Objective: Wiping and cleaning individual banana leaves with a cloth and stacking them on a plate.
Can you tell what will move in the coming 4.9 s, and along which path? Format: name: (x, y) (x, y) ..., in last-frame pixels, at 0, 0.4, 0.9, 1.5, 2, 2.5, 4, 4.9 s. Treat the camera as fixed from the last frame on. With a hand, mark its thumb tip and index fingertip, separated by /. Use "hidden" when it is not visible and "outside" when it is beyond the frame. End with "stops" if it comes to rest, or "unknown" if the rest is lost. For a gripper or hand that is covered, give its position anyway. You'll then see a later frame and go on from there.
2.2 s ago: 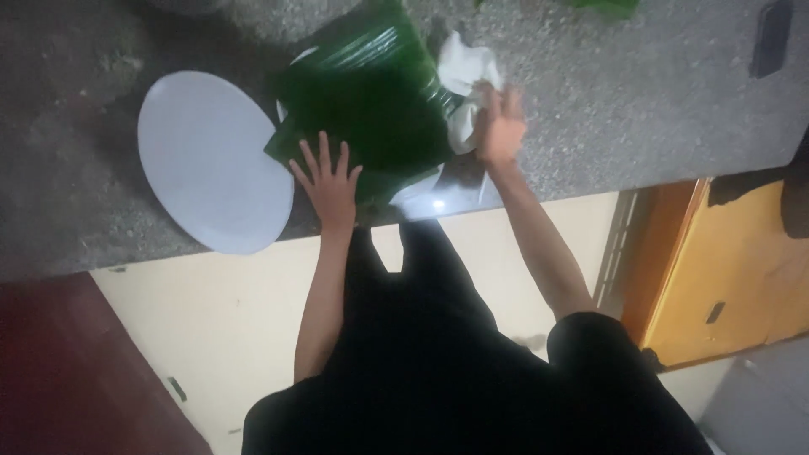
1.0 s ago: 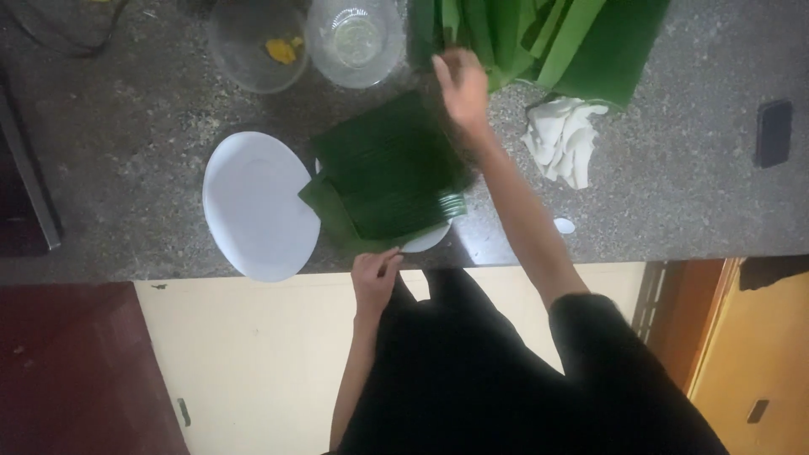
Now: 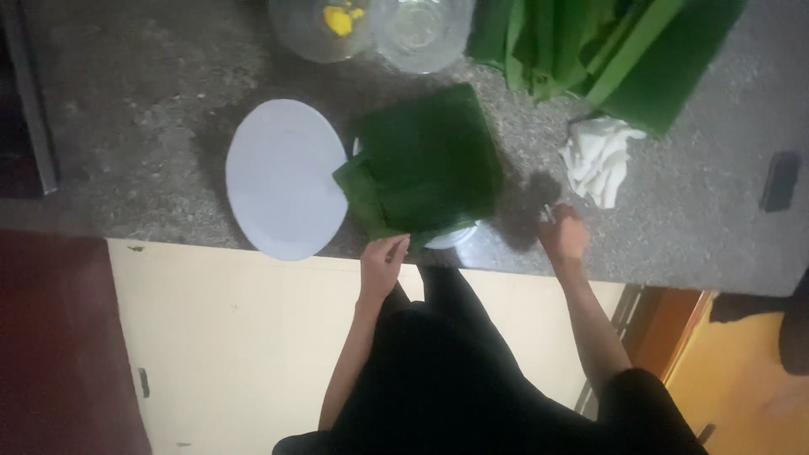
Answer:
white plastic spoon: (550, 215) (372, 68) (313, 59) (301, 155) stops
left hand: (408, 240)/(409, 236) (383, 238)/(385, 232) (362, 236)/(366, 231) (376, 235)/(379, 230) (393, 235)/(394, 223) (392, 239)/(396, 218) (397, 234)/(397, 217) (405, 223)/(404, 206)
right hand: (547, 217)/(555, 210) (377, 76)/(386, 73) (320, 63)/(322, 67) (319, 152)/(322, 126) (507, 71)/(524, 61) (514, 37)/(524, 39) (691, 13)/(739, 7) (666, 83)/(663, 97)

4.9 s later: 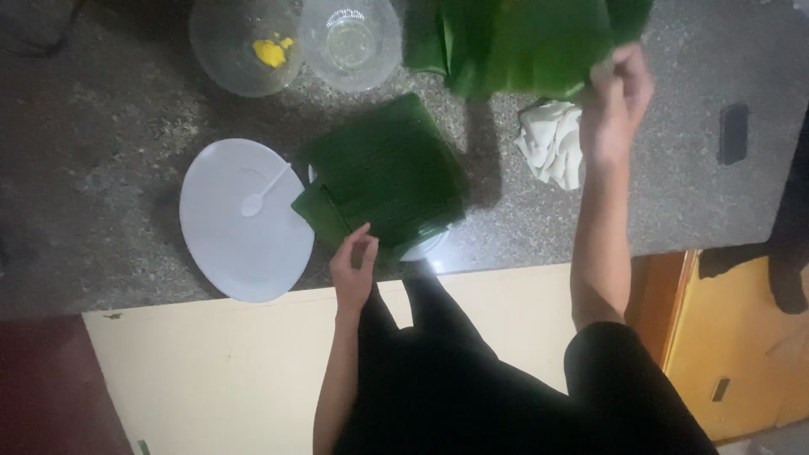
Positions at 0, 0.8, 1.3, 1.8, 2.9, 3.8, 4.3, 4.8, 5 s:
white cloth: (551, 144) (551, 144) (551, 144) (496, 154) (428, 143) (392, 188) (504, 198) (495, 202) (405, 184)
small rectangular banana leaf with blemish: (550, 44) (427, 204) (400, 195) (388, 215) (391, 213) (399, 204) (418, 153) (384, 171) (374, 172)
left hand: (374, 243)/(371, 226) (403, 236)/(379, 218) (358, 204)/(356, 188) (344, 195)/(326, 175) (349, 229)/(317, 217) (356, 218)/(321, 205) (385, 206)/(379, 194) (361, 240)/(377, 228) (360, 212)/(350, 192)
right hand: (593, 62)/(595, 76) (465, 262)/(474, 260) (501, 178)/(545, 158) (502, 172)/(520, 158) (465, 160)/(468, 142) (420, 207)/(423, 198) (507, 223)/(518, 215) (494, 213)/(501, 214) (423, 201)/(422, 202)

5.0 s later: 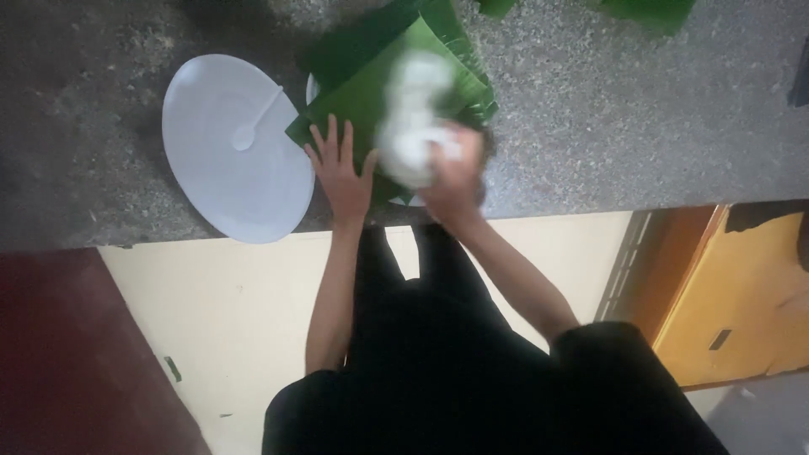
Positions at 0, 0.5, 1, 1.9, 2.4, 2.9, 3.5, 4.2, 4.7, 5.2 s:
white cloth: (416, 116) (340, 110) (474, 36) (470, 93) (571, 70) (579, 70) stops
small rectangular banana leaf with blemish: (379, 101) (412, 88) (394, 102) (386, 103) (403, 100) stops
left hand: (364, 150)/(351, 125) (392, 144)/(359, 122) (394, 147)/(353, 110) (397, 148)/(355, 108) (398, 145)/(358, 105) (403, 148)/(358, 106) (403, 147)/(357, 104) (399, 138)/(361, 99) (403, 138)/(364, 100) (407, 146)/(358, 104)
right hand: (436, 138)/(435, 140) (386, 96)/(381, 87) (497, 47)/(510, 38) (508, 102)/(512, 91) (522, 120)/(563, 67) outside unknown

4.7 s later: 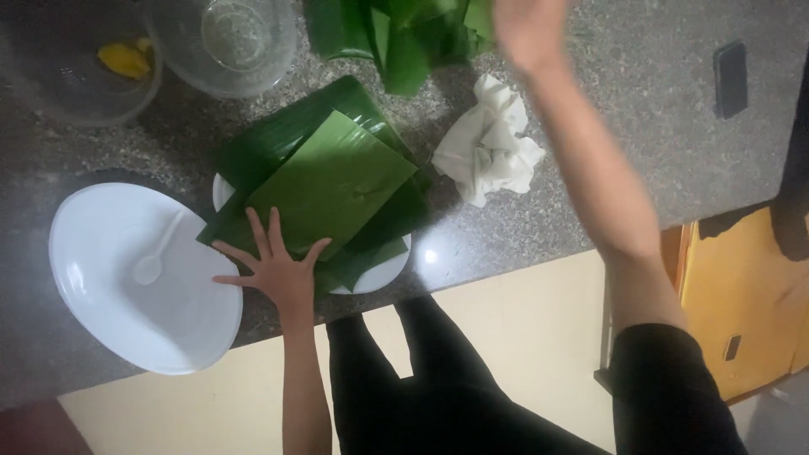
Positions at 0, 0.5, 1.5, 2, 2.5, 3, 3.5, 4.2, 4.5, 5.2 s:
white cloth: (489, 143) (489, 143) (489, 143) (489, 143) (489, 143) (489, 143) (294, 223) (324, 130) (324, 220) (432, 173)
large glossy banana leaf: hidden hidden hidden hidden (383, 198) (357, 206) (361, 193) (344, 219) (350, 200) (345, 202)
left hand: (325, 233)/(272, 205) (331, 240)/(269, 208) (325, 237)/(272, 209) (342, 254)/(267, 218) (325, 274)/(327, 261) (298, 283)/(305, 301) (292, 281)/(297, 288) (290, 272)/(294, 290) (291, 274)/(294, 278) (291, 272)/(295, 279)

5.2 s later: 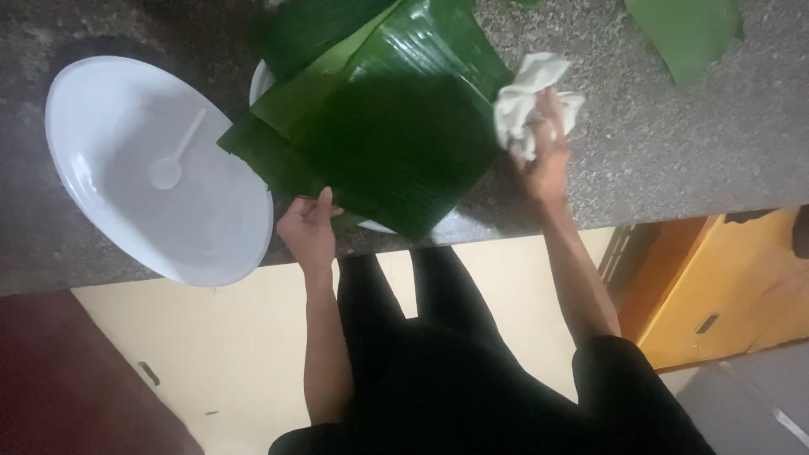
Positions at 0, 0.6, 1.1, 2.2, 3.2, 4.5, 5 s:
white cloth: (535, 105) (475, 59) (611, 97) (406, 131) (380, 177) (737, 13) (737, 13)
large glossy banana leaf: (398, 120) (409, 121) (419, 118) (408, 88) (395, 91) stops
narrow banana leaf strip: (683, 32) (683, 32) (683, 32) (683, 32) (683, 32) (683, 32) (737, 18)
left hand: (327, 193)/(330, 200) (326, 186)/(329, 199) (324, 207)/(325, 227) (347, 204)/(358, 198) (348, 203)/(363, 186) (310, 233)/(346, 220) (348, 247)/(339, 246)
right hand: (511, 132)/(525, 122) (461, 101)/(461, 80) (587, 128)/(600, 115) (355, 157)/(350, 144) (378, 226)/(363, 205) outside outside

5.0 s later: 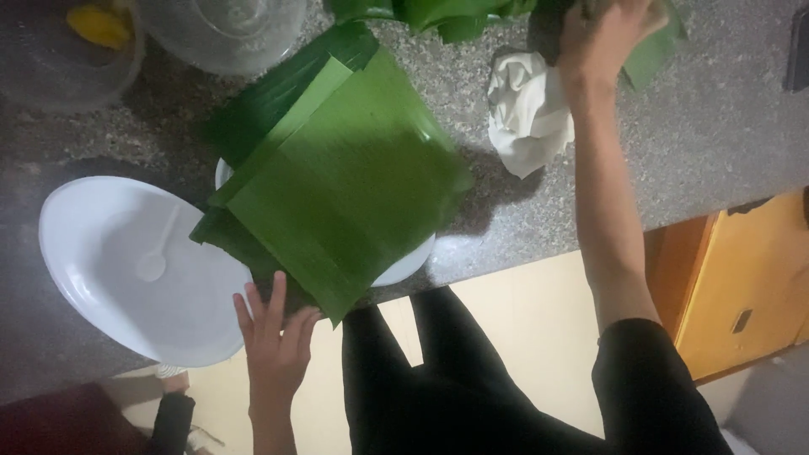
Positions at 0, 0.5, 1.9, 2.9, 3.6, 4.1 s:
white cloth: (528, 114) (528, 114) (356, 221) (458, 141) (496, 177) (323, 252)
narrow banana leaf strip: (651, 44) (515, 79) (359, 190) (367, 201) (395, 235) (407, 221)
left hand: (320, 313)/(311, 313) (311, 319)/(326, 336) (295, 254)/(301, 257) (294, 259)/(297, 258) (321, 278)/(324, 274) (316, 265)/(316, 265)
right hand: (596, 16)/outside (572, 91)/(564, 71) (398, 243)/(414, 226) (487, 120)/(487, 119) (507, 185)/(542, 187) (358, 253)/(365, 242)

